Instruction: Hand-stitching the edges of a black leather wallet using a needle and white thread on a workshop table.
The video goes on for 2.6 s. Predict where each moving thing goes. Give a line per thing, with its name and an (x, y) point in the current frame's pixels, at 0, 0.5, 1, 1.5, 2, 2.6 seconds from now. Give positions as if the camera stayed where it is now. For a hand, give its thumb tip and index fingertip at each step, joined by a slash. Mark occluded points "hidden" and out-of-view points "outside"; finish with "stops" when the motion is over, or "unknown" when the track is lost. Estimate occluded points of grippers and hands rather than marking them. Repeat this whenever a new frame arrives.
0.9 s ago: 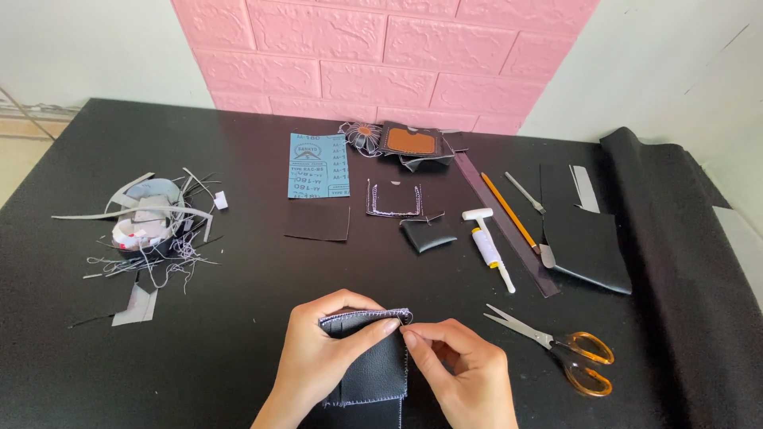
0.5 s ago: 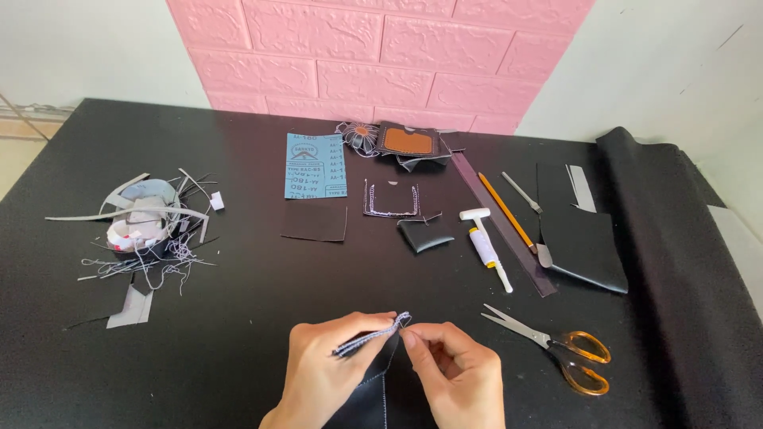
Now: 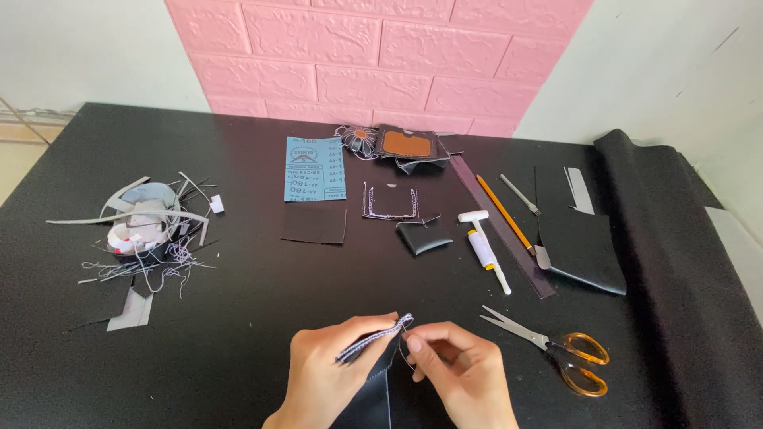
black leather wallet with white stitching: (377, 363) (414, 364) (419, 363) (385, 363) stops
sewing needle with white thread: (404, 335) (406, 342) (408, 350) (410, 357) (415, 345) (410, 344)
left hand: (391, 334)/(391, 323) (404, 355)/(414, 354) (418, 360)/(418, 356) (405, 349)/(407, 336) (404, 339)/(405, 335) (399, 344)/(404, 336)
right hand: (411, 343)/(407, 342) (418, 362)/(420, 357) (422, 359)/(425, 358) (411, 357)/(414, 347) (411, 356)/(419, 361) (412, 341)/(411, 344)

